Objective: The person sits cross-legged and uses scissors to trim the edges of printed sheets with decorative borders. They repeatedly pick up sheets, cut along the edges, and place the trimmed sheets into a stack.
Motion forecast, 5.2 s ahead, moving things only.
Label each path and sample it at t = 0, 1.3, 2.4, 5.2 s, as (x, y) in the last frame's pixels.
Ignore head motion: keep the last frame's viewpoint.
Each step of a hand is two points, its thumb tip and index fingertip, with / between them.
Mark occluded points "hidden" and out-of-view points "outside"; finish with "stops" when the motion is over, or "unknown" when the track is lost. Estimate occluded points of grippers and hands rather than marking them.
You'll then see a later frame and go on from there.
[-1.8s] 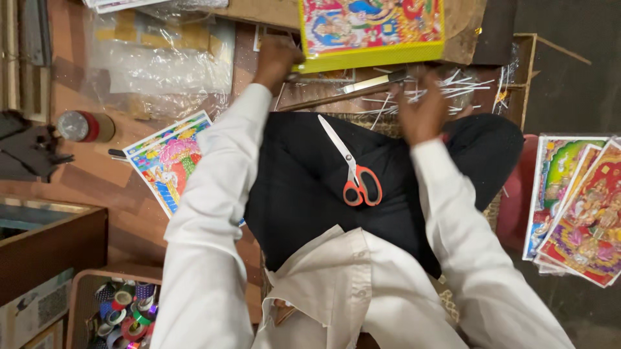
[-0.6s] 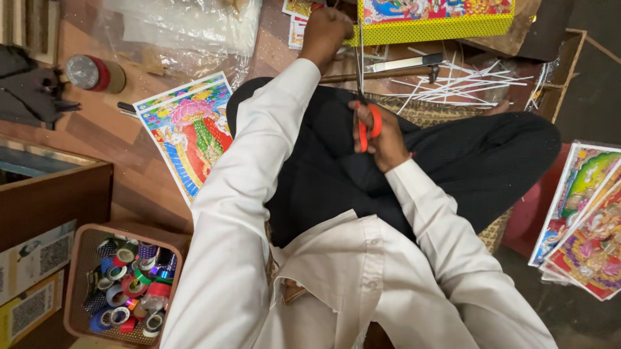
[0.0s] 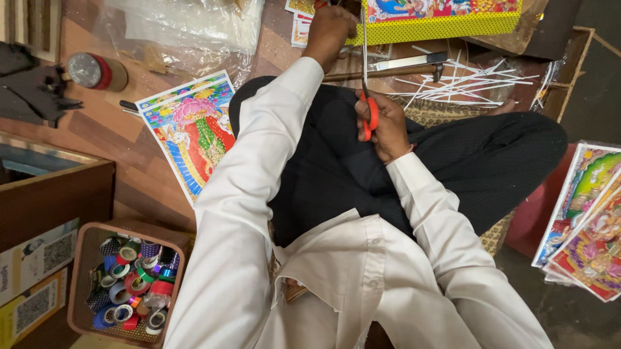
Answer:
orange-handled scissors: (366, 89) (379, 151) stops
yellow-bordered deity picture board: (441, 13) (441, 13) outside outside
left hand: (356, 26)/(359, 21) outside outside unknown
right hand: (358, 101)/(353, 92) (386, 116)/(394, 85) outside outside

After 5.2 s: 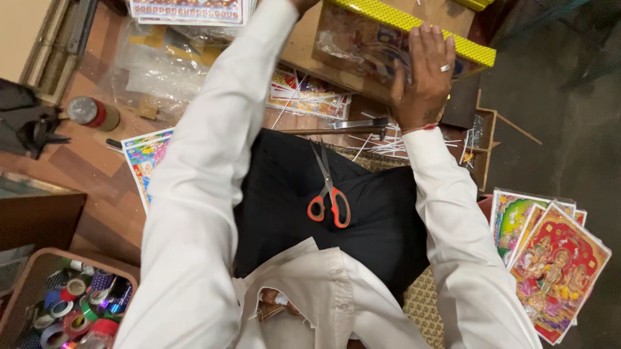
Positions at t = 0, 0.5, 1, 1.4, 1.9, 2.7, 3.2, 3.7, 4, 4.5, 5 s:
yellow-bordered deity picture board: (393, 48) (394, 45) (391, 52) (394, 64) (374, 50) (390, 47) (384, 135) (375, 157) (369, 159) (373, 169) (375, 156)
right hand: (402, 61)/(416, 28) (400, 57)/(412, 27) (390, 32)/(386, 11) (379, 37)/(378, 23) (410, 48)/(417, 39) (465, 47)/(501, 22) (490, 90)/(487, 86) (481, 110)/(464, 116) (470, 107)/(453, 119) (332, 155)/(385, 110) (389, 182)/(447, 161)

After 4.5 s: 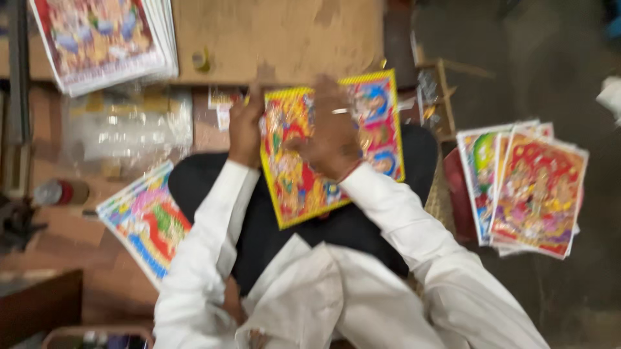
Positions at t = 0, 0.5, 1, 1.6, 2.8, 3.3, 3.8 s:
yellow-bordered deity picture board: (330, 147) (334, 136) (332, 133) (316, 125) outside outside outside
left hand: (253, 87)/(261, 107) (250, 94)/(268, 104) (243, 83)/(264, 94) (217, 64)/(226, 82) unknown
right hand: (286, 147)/(318, 89) (353, 155)/(396, 117) (393, 124)/(399, 115) (402, 134)/(374, 136) outside outside outside

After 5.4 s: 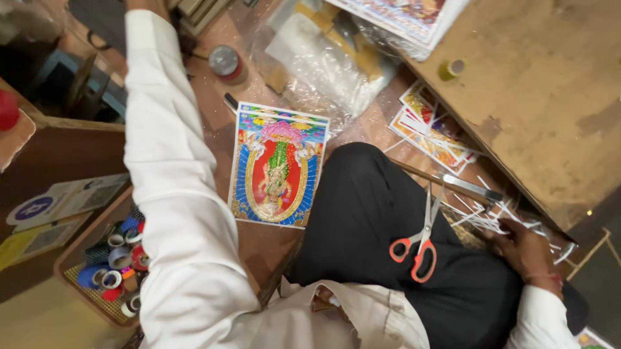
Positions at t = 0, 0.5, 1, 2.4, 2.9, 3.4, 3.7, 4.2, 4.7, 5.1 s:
orange-handled scissors: (425, 235) (425, 235) (425, 235) (425, 235) (425, 235) (417, 238) (405, 256) (413, 273) (429, 265) (428, 259)
plain tan backing board: hidden hidden (543, 186) (520, 200) stops
blue and red lotus goddess print: (277, 170) (277, 170) (277, 170) (282, 173) (275, 165) (493, 187) (478, 160) (460, 161) (482, 167) (483, 167)
right hand: (486, 230)/(499, 216) (519, 225)/(593, 210) (571, 221)/(565, 208) outside outside (397, 265)/(424, 262) (415, 278)/(420, 269) (436, 296)/(409, 282) (455, 286)/(421, 273) (448, 278)/(420, 267)

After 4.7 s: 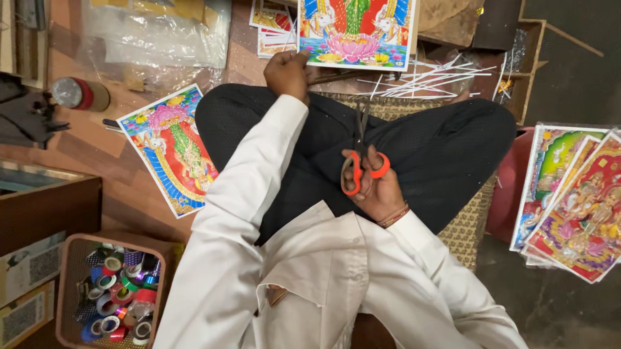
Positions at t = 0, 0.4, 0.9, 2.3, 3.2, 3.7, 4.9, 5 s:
orange-handled scissors: (360, 145) (358, 141) (361, 140) (372, 136) (369, 128) (369, 131) (376, 117) (376, 116)
blue and red lotus goddess print: (356, 24) (357, 23) (360, 24) (334, 46) (341, 55) (336, 51) (348, 45) (348, 43)
left hand: (306, 51)/(299, 53) (310, 49)/(302, 44) (319, 55)/(312, 58) (362, 77)/(365, 79) (368, 81)/(371, 86) (365, 83)/(369, 84) (370, 86)/(375, 89) (370, 86)/(374, 91)
right hand: (376, 147)/(345, 155) (368, 144)/(344, 151) (370, 144)/(346, 148) (375, 142)/(356, 140) (364, 135)/(357, 131) (358, 140)/(358, 132) (370, 119)/(362, 122) (373, 115)/(363, 117)

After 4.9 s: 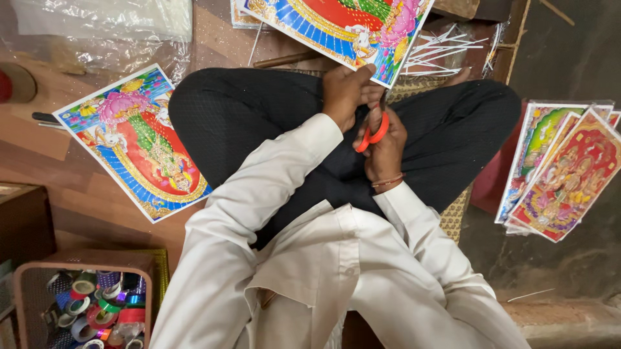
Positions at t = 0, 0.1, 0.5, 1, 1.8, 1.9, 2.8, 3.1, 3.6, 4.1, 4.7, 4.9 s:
orange-handled scissors: (381, 105) (382, 103) (390, 95) (387, 95) (394, 86) (398, 84) (400, 80) (398, 83) (388, 108) (378, 109) stops
blue and red lotus goddess print: (349, 19) (350, 18) (352, 16) (352, 15) (355, 10) (356, 11) (355, 17) (368, 13) (331, 10) (329, 19) stops
left hand: (371, 67)/(374, 70) (371, 68)/(374, 72) (372, 70)/(375, 78) (371, 69)/(372, 77) (370, 71)/(369, 80) (369, 74)/(368, 82) (362, 81)/(359, 88) (342, 68)/(336, 54) (333, 40)/(331, 42) (364, 47)/(368, 46) (363, 52)/(366, 50) (363, 52)/(366, 53)
right hand: (377, 108)/(366, 110) (382, 105)/(367, 105) (395, 87)/(374, 94) (391, 86)/(372, 94) (402, 68)/(385, 81) (408, 63)/(389, 78) (409, 58)/(398, 80) (407, 65)/(397, 74) (386, 116)/(372, 109) (381, 119)/(361, 116) (376, 117)/(362, 112) (375, 118)/(362, 111)

